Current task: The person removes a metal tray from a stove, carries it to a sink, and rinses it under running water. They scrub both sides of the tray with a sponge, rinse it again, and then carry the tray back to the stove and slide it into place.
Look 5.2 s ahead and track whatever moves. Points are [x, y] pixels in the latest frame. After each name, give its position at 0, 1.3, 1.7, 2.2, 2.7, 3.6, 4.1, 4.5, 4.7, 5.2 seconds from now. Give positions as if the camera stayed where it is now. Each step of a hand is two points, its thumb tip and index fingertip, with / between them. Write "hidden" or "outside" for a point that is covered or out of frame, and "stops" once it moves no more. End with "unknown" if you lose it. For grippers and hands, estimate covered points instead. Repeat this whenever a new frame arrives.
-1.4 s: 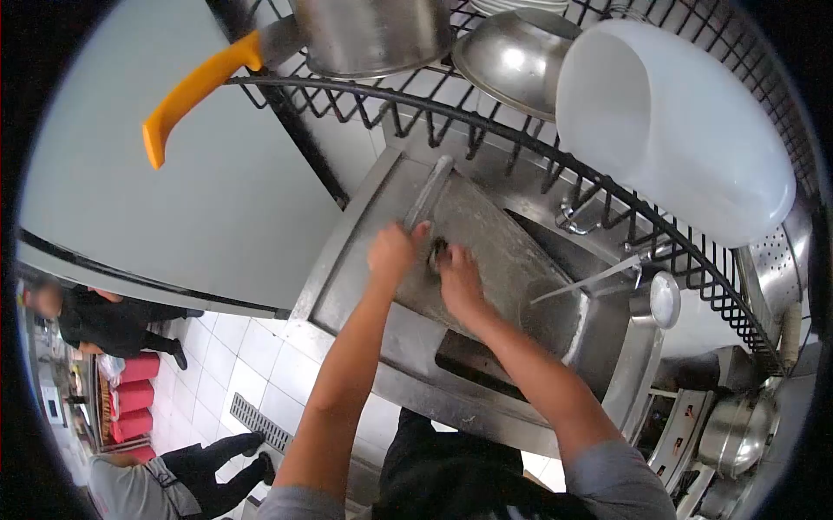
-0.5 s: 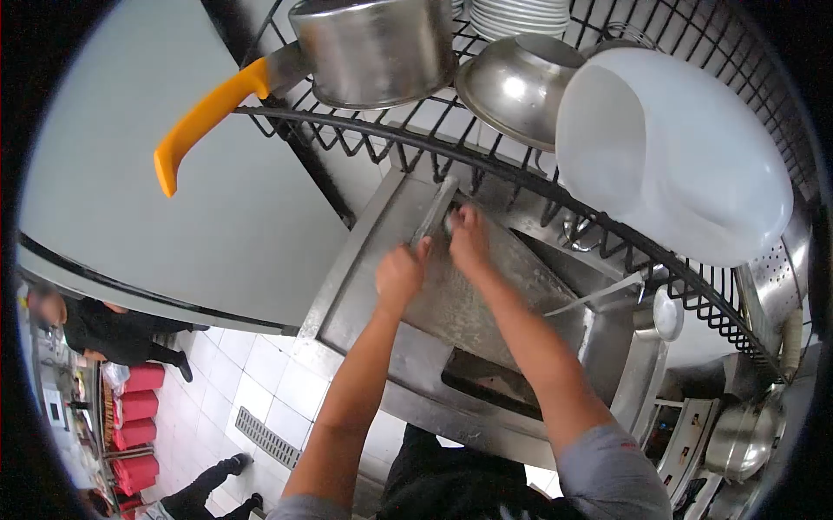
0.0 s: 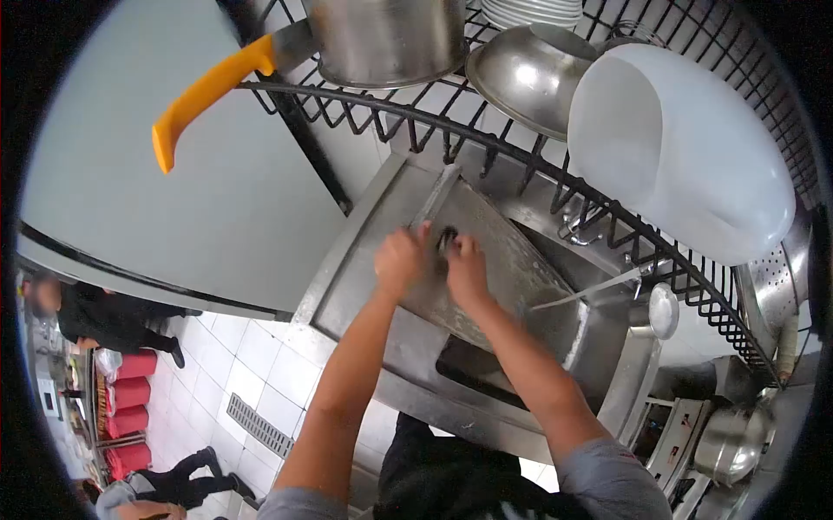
large rectangular metal tray: [495, 278] [495, 280] [513, 284] [549, 312] [540, 321] [532, 332] [539, 327] [517, 306] [537, 304] [507, 296]
dark scouring pad: [446, 242] [453, 312] [442, 297] [564, 362] hidden hidden hidden hidden [462, 208] [434, 234]
left hand: [428, 227]/[406, 243] [426, 224]/[404, 241] [427, 225]/[402, 238] [428, 225]/[403, 237] [416, 219]/[399, 232] [438, 233]/[414, 227] [435, 234]/[410, 234] [411, 235]/[402, 230] [420, 228]/[412, 223] [394, 225]/[400, 237]
right hand: [456, 263]/[452, 244] [468, 328]/[460, 312] [447, 316]/[445, 293] [535, 347]/[536, 336] [535, 285]/[541, 274] [531, 330]/[546, 333] [506, 275]/[508, 264] [515, 275]/[532, 270] [453, 236]/[466, 221] [437, 246]/[449, 226]

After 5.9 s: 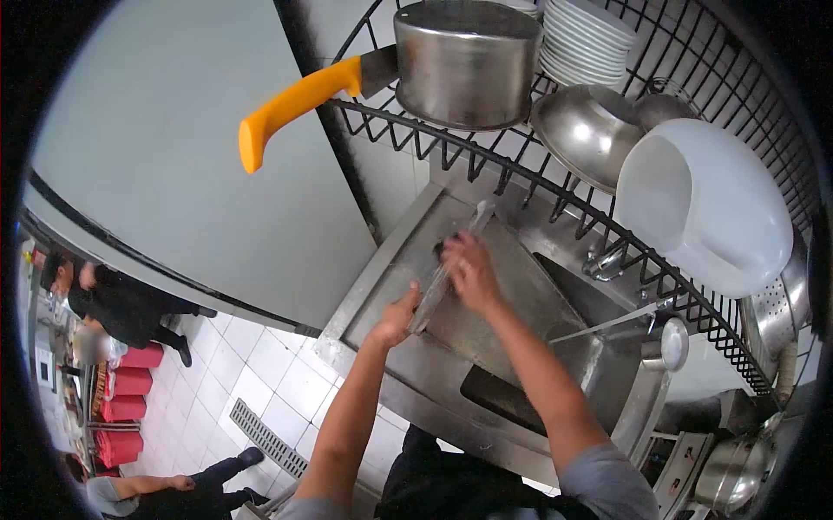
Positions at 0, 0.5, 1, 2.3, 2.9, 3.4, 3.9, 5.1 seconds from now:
large rectangular metal tray: [505, 309] [512, 302] [512, 302] [531, 302] [536, 312] [559, 322] [576, 341] [476, 337]
dark scouring pad: [441, 251] [445, 264] [390, 306] [375, 318] [375, 318] [375, 318] [375, 318] hidden
soapy green sponge: hidden [461, 278] [500, 309] [485, 284] [445, 315] [525, 377] [573, 356] [456, 366]
left hand: [413, 285]/[423, 298] [448, 274]/[446, 242] [386, 328]/[391, 307] [456, 271]/[438, 283] [452, 261]/[439, 281] [453, 260]/[433, 279] [470, 280]/[443, 273] [278, 345]/[280, 328]
right hand: [452, 266]/[447, 256] [457, 283]/[457, 266] [495, 300]/[505, 287] [481, 300]/[482, 289] [450, 333]/[443, 324] [520, 385]/[519, 376] [560, 356]/[567, 352] [456, 387]/[455, 368]

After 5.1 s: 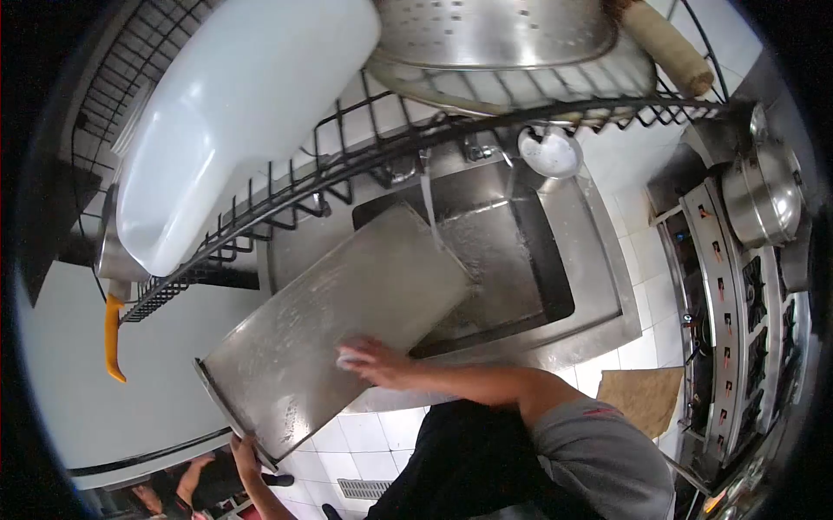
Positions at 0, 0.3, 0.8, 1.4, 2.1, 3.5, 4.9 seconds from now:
large rectangular metal tray: [338, 325] [350, 322] [350, 321] [353, 319] [351, 317] [361, 303] [503, 253]
soapy green sponge: [348, 356] [414, 265] [383, 203] [350, 267] [368, 314] [505, 176] hidden
left hand: [249, 434]/[246, 422] [260, 416]/[264, 420] [259, 399]/[263, 412] [258, 399]/[263, 413] [257, 398]/[260, 413] [264, 390]/[260, 400] [348, 302]/[349, 318]
right hand: [366, 368]/[346, 359] [417, 293]/[405, 278] [389, 237]/[384, 223] [366, 280]/[356, 262] [391, 336]/[373, 323] [509, 192]/[503, 177] [680, 229]/[681, 230]

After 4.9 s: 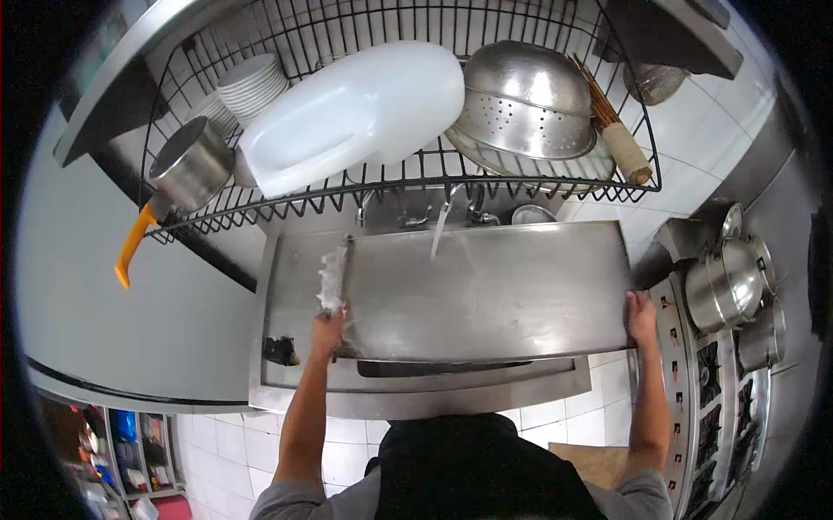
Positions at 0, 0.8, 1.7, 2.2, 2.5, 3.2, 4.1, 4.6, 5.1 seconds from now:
large rectangular metal tray: [484, 292] [563, 298] [473, 323] [392, 327] [340, 324] [349, 331] [364, 317] stops
soapy green sponge: hidden hidden hidden hidden hidden hidden [446, 267] [292, 270] [317, 273]
left hand: [344, 308]/[338, 324] [431, 286]/[421, 298] [343, 294]/[330, 303] [263, 296]/[249, 306] [217, 304]/[208, 318] [238, 311]/[227, 314] [290, 312]/[281, 325] [292, 309]/[285, 322] [288, 305]/[286, 320]
right hand: [630, 294]/[631, 297] [719, 293]/[720, 302] [623, 328]/[626, 331] [540, 329]/[543, 342] [484, 325]/[488, 327] [462, 339]/[462, 337] [451, 267]/[456, 255] [302, 282]/[305, 271] [325, 282]/[327, 268]

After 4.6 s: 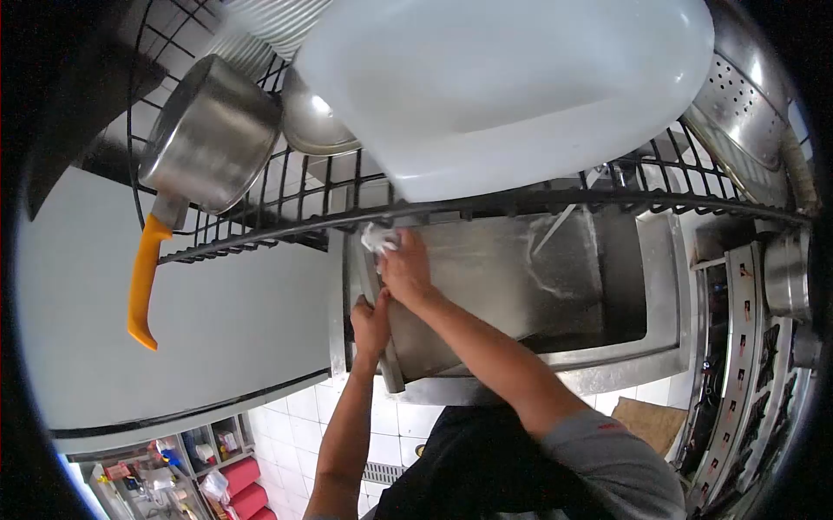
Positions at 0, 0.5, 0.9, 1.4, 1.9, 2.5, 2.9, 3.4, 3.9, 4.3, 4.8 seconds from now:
soapy green sponge: [380, 239] [412, 238] [407, 233] [404, 274] [452, 249] [426, 326] [436, 290] [404, 296] [416, 326] [431, 325] [524, 311]
right hand: [395, 253]/[397, 239] [425, 250]/[426, 232] [420, 242]/[418, 227] [416, 302]/[408, 273] [447, 279]/[443, 257] [438, 338]/[430, 323] [432, 314]/[434, 298] [411, 313]/[414, 296] [422, 336]/[422, 320] [438, 338]/[434, 325] [522, 319]/[519, 305]

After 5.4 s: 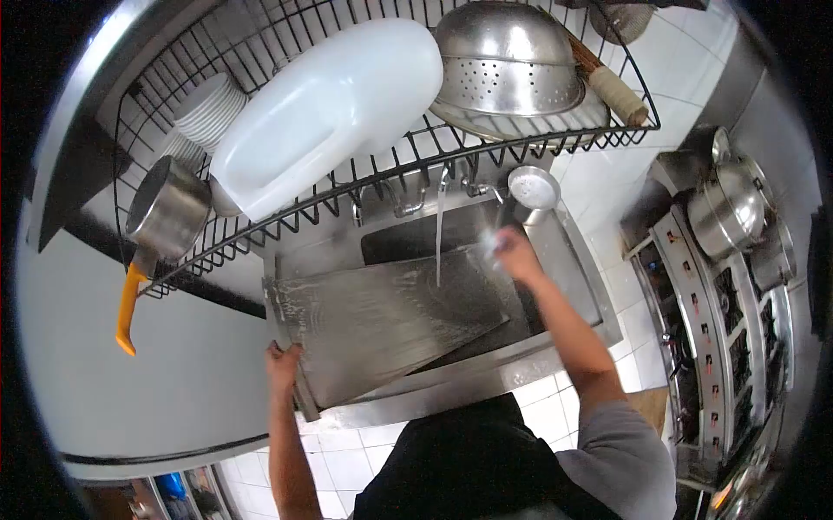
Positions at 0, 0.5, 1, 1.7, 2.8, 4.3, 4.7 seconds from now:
large rectangular metal tray: [388, 322] [368, 323] [380, 315] [459, 286] [591, 267] [374, 321] [351, 308]
left hand: [292, 347]/[278, 342] [258, 369]/[245, 368] [273, 364]/[263, 369] [323, 314]/[319, 323] [449, 250]/[434, 248] [233, 314]/[223, 319] [214, 330]/[210, 343]
right hand: [491, 255]/[493, 239] [475, 210]/[468, 209] [488, 258]/[494, 249] [608, 250]/[610, 255] [739, 248]/[738, 252] [514, 281]/[513, 283] [477, 264]/[476, 266]

